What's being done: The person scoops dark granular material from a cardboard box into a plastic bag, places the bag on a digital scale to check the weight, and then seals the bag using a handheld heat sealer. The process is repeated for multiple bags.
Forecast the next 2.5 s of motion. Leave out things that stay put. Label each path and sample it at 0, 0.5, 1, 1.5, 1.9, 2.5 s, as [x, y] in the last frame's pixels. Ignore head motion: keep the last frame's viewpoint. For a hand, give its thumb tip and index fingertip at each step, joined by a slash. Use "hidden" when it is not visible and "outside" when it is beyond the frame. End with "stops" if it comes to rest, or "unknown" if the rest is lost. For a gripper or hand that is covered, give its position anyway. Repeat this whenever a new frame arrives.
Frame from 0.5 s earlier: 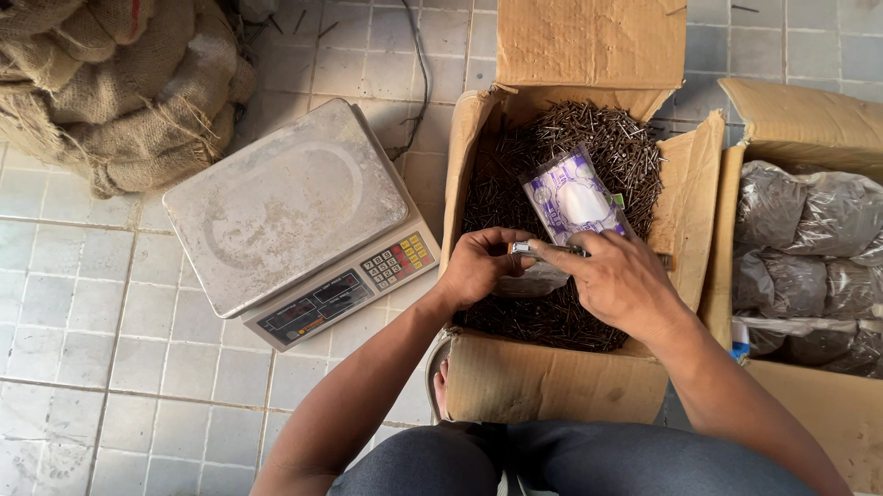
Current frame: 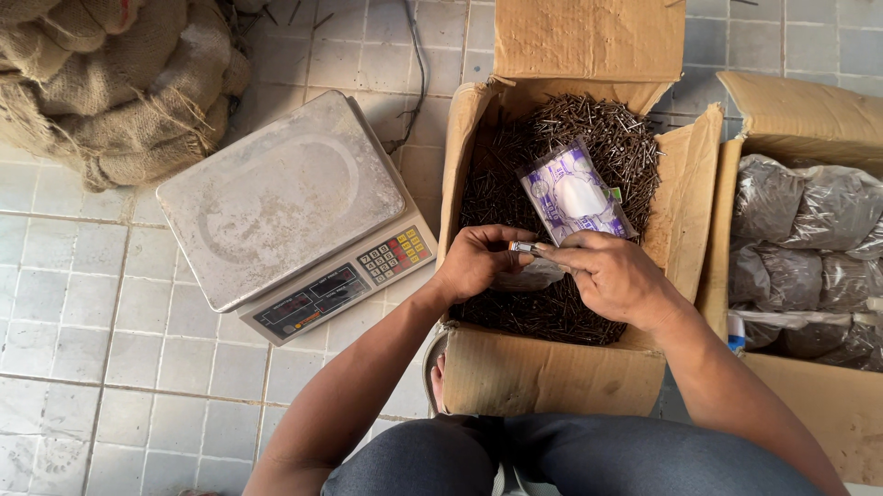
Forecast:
metal stapler with orange tip: [545, 252] [543, 251] [557, 258] [571, 246] [534, 251] [539, 249]
left hand: [534, 257]/[532, 236] [533, 253]/[532, 229] [523, 253]/[521, 230] [521, 248]/[517, 229] [527, 256]/[525, 231] [544, 276]/[536, 225]
right hand: [567, 258]/[542, 252] [567, 262]/[544, 253] [589, 286]/[570, 249] [597, 259]/[606, 233] [531, 256]/[530, 236] [533, 262]/[547, 236]

